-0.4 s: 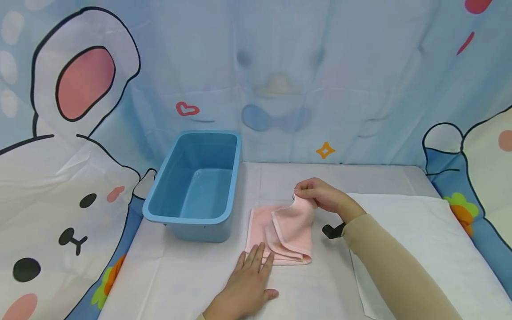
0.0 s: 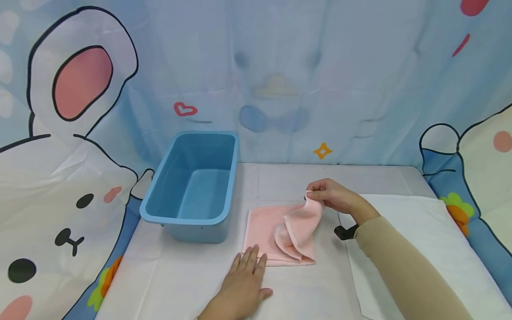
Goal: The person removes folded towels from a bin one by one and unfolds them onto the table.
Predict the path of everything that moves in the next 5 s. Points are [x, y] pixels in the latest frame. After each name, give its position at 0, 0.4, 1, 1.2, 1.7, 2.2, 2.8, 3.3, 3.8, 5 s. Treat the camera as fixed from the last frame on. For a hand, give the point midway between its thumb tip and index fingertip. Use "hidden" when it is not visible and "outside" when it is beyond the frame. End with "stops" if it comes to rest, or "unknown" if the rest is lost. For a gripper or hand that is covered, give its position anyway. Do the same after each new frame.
left hand: [283, 269] [283, 269] [277, 270] [275, 270] [273, 271] [288, 284] [289, 266] [280, 247] [275, 229] [275, 209]
right hand: [320, 196] [334, 198] [345, 203] [346, 206] [353, 211] [336, 201] [332, 213] [332, 224] [332, 233] [320, 255]

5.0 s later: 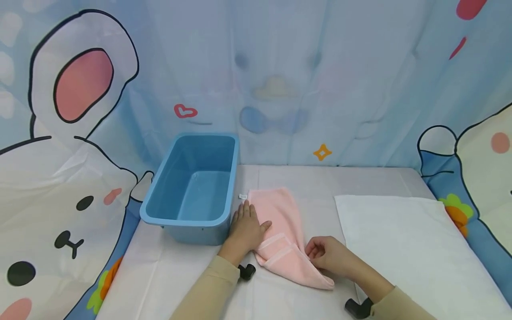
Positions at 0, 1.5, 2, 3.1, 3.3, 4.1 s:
pink towel: [282, 236] [279, 246] [281, 246] [281, 244] [282, 242] [295, 254]
left hand: [275, 210] [267, 255] [270, 263] [285, 266] [284, 266] [276, 275]
right hand: [320, 257] [265, 233] [267, 243] [292, 223] [299, 220] [337, 218]

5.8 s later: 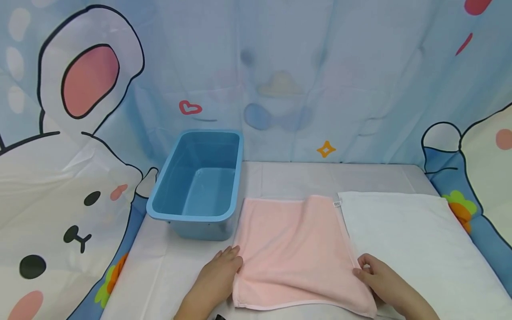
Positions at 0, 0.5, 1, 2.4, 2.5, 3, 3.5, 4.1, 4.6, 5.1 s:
left hand: [252, 267] [246, 271] [245, 273] [301, 223] [299, 222] [289, 212] [287, 208] [273, 198] [274, 197] [274, 191]
right hand: [365, 266] [367, 267] [373, 262] [320, 218] [322, 217] [328, 214] [331, 209] [333, 200] [336, 200] [337, 194]

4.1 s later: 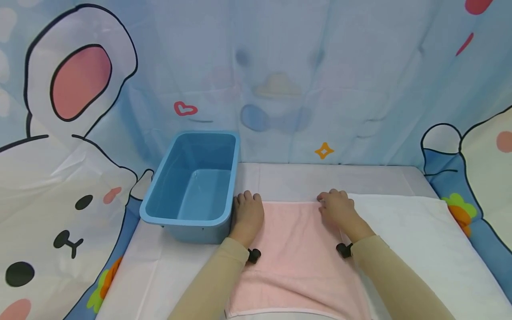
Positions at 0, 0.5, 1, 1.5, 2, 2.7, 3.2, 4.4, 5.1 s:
left hand: [270, 201] [271, 199] [272, 193] [275, 190] [296, 220] [288, 261] [285, 269] [296, 249] [306, 235]
right hand: [331, 202] [334, 202] [335, 197] [336, 192] [322, 216] [324, 267] [325, 277] [315, 251] [308, 235]

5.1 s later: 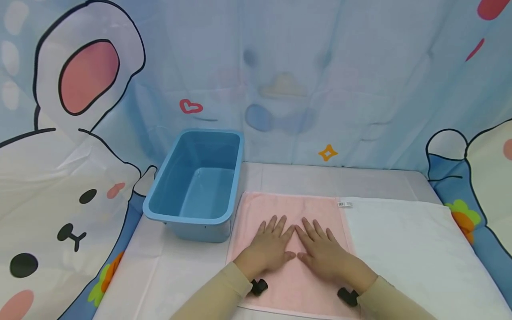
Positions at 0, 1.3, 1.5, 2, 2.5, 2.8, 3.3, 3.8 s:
right hand: [309, 237] [321, 212] [323, 210] [325, 208] [326, 208] [322, 223] [327, 257] unknown

